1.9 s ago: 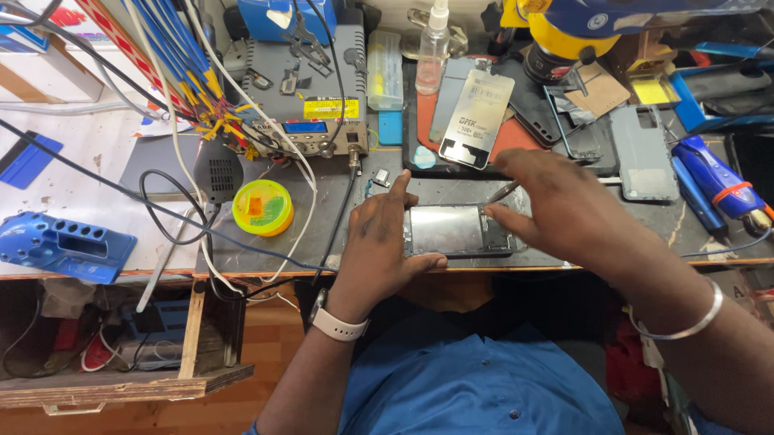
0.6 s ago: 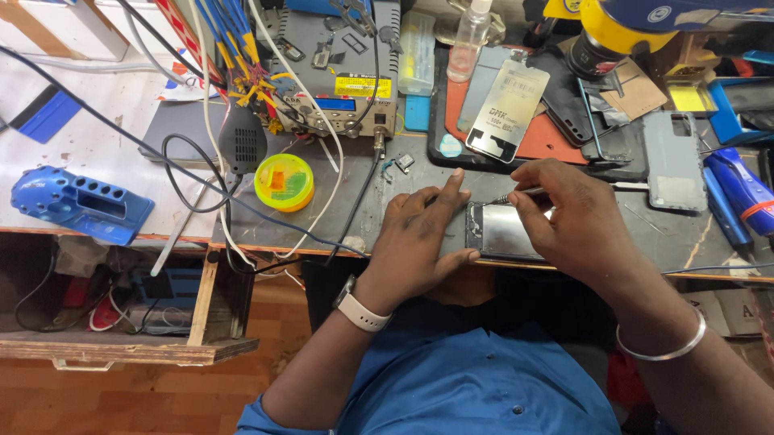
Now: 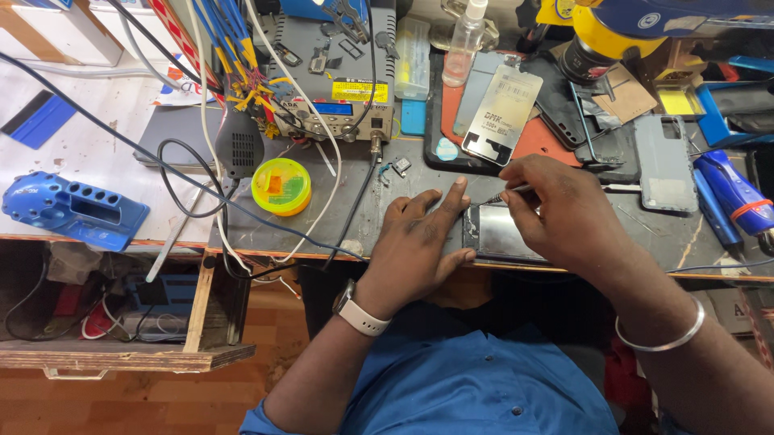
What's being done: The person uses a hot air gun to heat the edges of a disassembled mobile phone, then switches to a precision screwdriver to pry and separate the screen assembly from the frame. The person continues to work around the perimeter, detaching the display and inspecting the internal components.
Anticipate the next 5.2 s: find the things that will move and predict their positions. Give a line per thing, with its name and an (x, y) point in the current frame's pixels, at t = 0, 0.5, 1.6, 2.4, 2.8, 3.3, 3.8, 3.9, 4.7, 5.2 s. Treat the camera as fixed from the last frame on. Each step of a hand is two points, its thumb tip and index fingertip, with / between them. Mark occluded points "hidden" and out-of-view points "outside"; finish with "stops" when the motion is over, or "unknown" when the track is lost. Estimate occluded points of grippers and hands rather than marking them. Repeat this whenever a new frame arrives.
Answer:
silver precision screwdriver: (514, 193) (504, 185) (511, 180) (500, 188) (500, 188) (481, 198) (491, 190) (487, 192) (501, 206) (493, 207)
right hand: (506, 195)/(508, 176) (491, 187)/(503, 160) (504, 188)/(504, 167) (498, 198)/(487, 177) (498, 198)/(488, 179) (490, 188)/(509, 189) (485, 194)/(493, 169) (486, 199)/(477, 168) (493, 216)/(495, 203) (494, 220)/(485, 202)

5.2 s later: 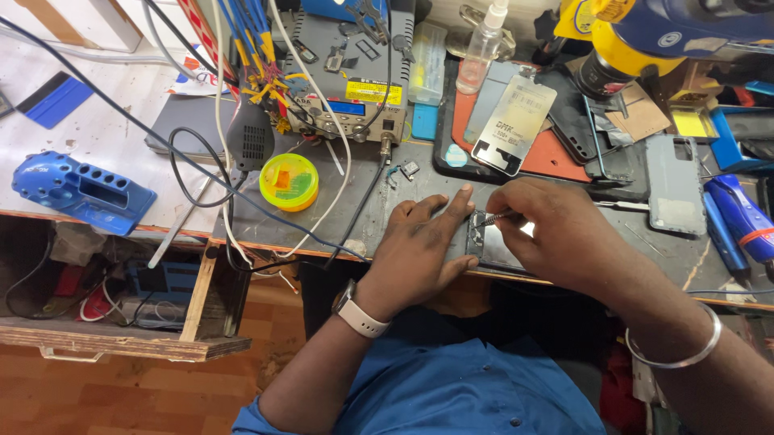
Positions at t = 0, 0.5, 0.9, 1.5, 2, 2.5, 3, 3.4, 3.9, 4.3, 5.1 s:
disassembled phone with silver metal plate: (505, 245) (505, 246) (505, 247) (507, 246) (499, 248) (506, 246) (504, 246) (506, 246) (491, 245) (472, 248) (511, 247)
silver precision screwdriver: (503, 216) (505, 211) (506, 212) (491, 217) (502, 223) (514, 231) (511, 230) (511, 230) (483, 234) (498, 238) (525, 245)
right hand: (503, 229)/(496, 211) (500, 221)/(499, 207) (502, 223)/(499, 208) (495, 208)/(497, 198) (489, 215)/(497, 194) (506, 238)/(506, 223) (504, 239)/(503, 222) (506, 241)/(505, 224) (480, 254)/(472, 211) (480, 245)/(469, 231) (522, 250)/(523, 238)

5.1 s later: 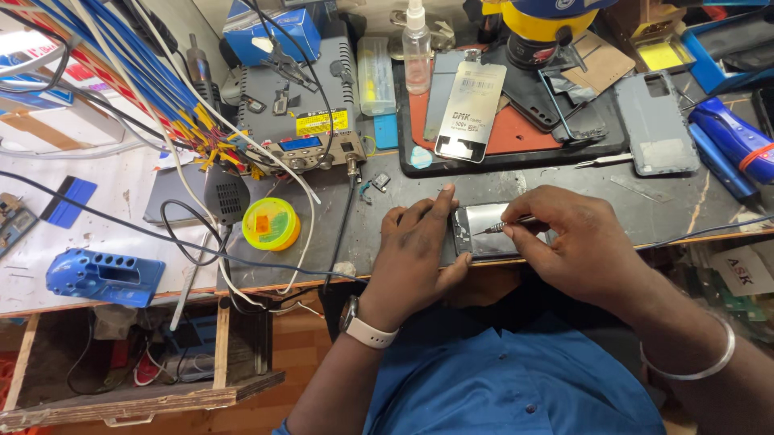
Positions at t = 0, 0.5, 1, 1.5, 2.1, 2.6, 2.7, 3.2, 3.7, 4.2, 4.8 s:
disassembled phone with silver metal plate: (501, 230) (492, 201) (494, 199) (498, 201) (498, 202) (499, 204) (495, 205) (495, 205) (503, 199) (504, 201) (505, 210)
silver precision screwdriver: (512, 225) (496, 220) (494, 219) hidden hidden (470, 219) (483, 212) (489, 227) (496, 230) (504, 232) (514, 256)
left hand: (467, 258)/(445, 182) (466, 245)/(432, 184) (468, 246)/(433, 183) (464, 249)/(428, 181) (464, 252)/(428, 180) (464, 257)/(429, 183) (463, 257)/(431, 184) (461, 262)/(430, 188) (461, 255)/(430, 184) (459, 250)/(452, 201) (452, 255)/(451, 214)
right hand: (510, 231)/(508, 218) (495, 225)/(494, 217) (490, 226)/(490, 216) (471, 223)/(471, 213) (479, 227)/(439, 200) (473, 224)/(461, 206) (485, 216)/(474, 205) (487, 236)/(478, 220) (459, 250)/(471, 235) (491, 238)/(496, 227) (511, 259)/(516, 250)

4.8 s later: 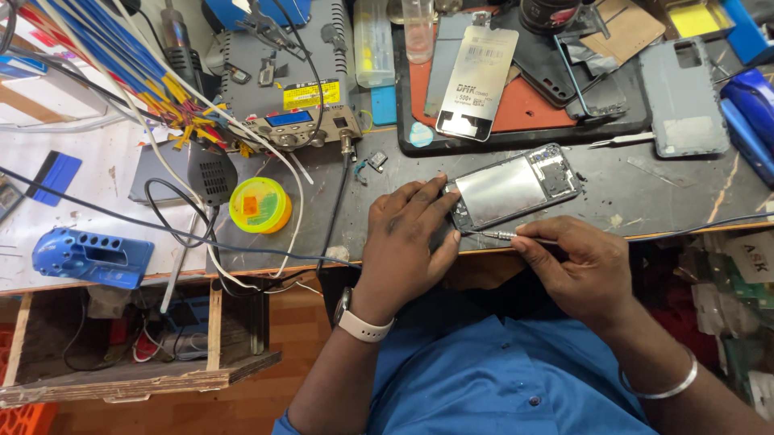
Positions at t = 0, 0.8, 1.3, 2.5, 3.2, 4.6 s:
disassembled phone with silver metal plate: (513, 188) (518, 208) (518, 211) (512, 197) stops
silver precision screwdriver: (520, 238) (524, 254) (518, 264) (515, 249) (499, 252) (492, 247)
left hand: (455, 236)/(455, 193) (458, 253)/(457, 215) (458, 255)/(457, 220) (447, 239)/(447, 197) (450, 234)/(449, 195) (454, 241)/(439, 172)
right hand: (517, 241)/(523, 231) (531, 253)/(532, 245) (522, 267)/(528, 254) (515, 250)/(523, 245) (500, 258)/(512, 253) (506, 263)/(494, 244)

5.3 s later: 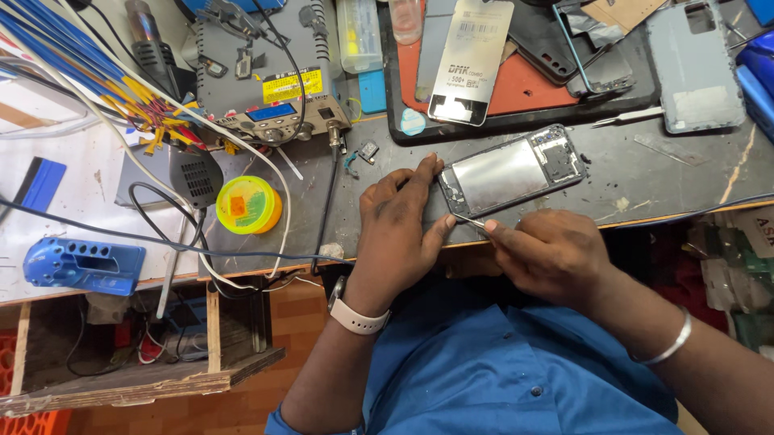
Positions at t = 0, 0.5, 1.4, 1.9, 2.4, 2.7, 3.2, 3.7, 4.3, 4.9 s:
disassembled phone with silver metal plate: (510, 173) (511, 173) (500, 186) (496, 183) (507, 182) (508, 183) (509, 184) (501, 164) (488, 150) (497, 146)
silver precision screwdriver: (484, 226) (494, 214) (613, 163) (587, 166) (573, 142) (571, 142) (554, 130) (623, 138) (532, 176) (474, 193)
left hand: (451, 224)/(432, 155) (450, 225)/(424, 151) (455, 243)/(424, 174) (446, 235)/(428, 174) (458, 232)/(436, 166) (460, 232)/(438, 165) (461, 230)/(438, 164) (452, 216)/(444, 144) (444, 188)/(442, 169) (442, 180)/(432, 147)
right hand: (499, 245)/(486, 223) (498, 228)/(495, 209) (613, 174)/(620, 152) (583, 170)/(602, 164) (571, 142)/(581, 134) (574, 140)/(581, 134) (564, 133)/(539, 103) (619, 146)/(628, 121) (536, 188)/(542, 166) (473, 209)/(477, 181)

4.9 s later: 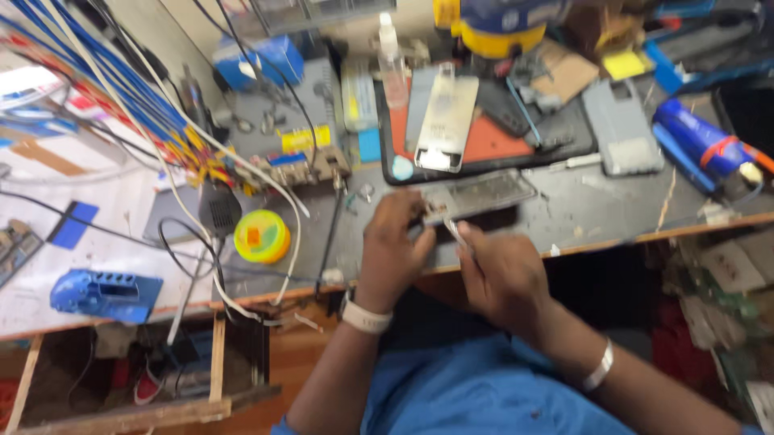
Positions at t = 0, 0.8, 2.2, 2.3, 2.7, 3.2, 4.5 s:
disassembled phone with silver metal plate: (476, 197) (467, 199) (475, 204) (475, 203) (461, 179) (405, 172) (390, 160)
silver precision screwdriver: (458, 236) (533, 181) (542, 173) (544, 170) (561, 166) (510, 201) (513, 180)
left hand: (431, 226)/(422, 198) (407, 219)/(413, 203) (447, 240)/(429, 199) (444, 239)/(426, 211) (419, 195)/(417, 186) (389, 205)/(401, 208) (394, 219)/(394, 188)
right hand: (459, 250)/(460, 225) (508, 198)/(525, 178) (576, 169)/(572, 163) (581, 165)/(575, 167) (577, 174)/(584, 169) (520, 210)/(520, 199) (439, 201)/(425, 180)

